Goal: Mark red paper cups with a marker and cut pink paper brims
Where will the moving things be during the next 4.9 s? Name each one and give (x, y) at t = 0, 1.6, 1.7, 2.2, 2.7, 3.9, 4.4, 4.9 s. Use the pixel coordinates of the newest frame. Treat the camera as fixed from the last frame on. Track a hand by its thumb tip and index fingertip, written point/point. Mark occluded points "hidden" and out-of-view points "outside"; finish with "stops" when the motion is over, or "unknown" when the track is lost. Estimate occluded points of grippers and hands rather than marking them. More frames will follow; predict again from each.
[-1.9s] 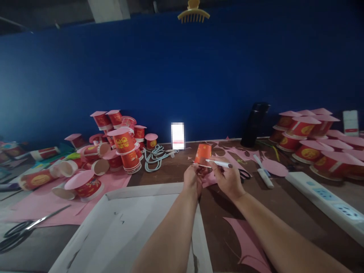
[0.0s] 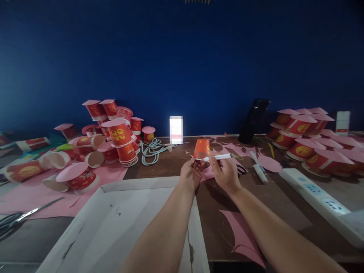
red paper cup: (201, 150) (208, 151) (209, 151) (212, 154) (214, 154) (201, 149) hidden hidden
white marker: (218, 157) (226, 154) (225, 154) (223, 156) (225, 156) (225, 160) stops
left hand: (195, 157)/(197, 157) (200, 159)/(201, 159) (201, 160)/(202, 159) (205, 162)/(205, 161) (209, 156)/(215, 156) (194, 144)/(202, 145) unknown
right hand: (211, 157)/(208, 157) (219, 149)/(221, 146) (217, 149)/(219, 148) (215, 151)/(218, 150) (218, 151)/(218, 149) (217, 158)/(221, 152) (219, 158)/(220, 152) (222, 155)/(222, 150)

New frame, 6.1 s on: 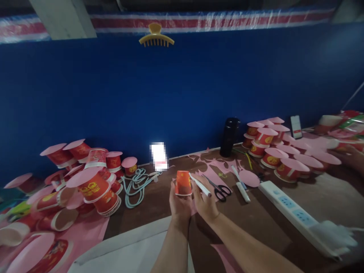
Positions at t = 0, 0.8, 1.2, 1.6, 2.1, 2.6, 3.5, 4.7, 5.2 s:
white marker: (201, 186) (193, 181) stops
right hand: (195, 183)/(190, 176) (188, 181)/(184, 173) stops

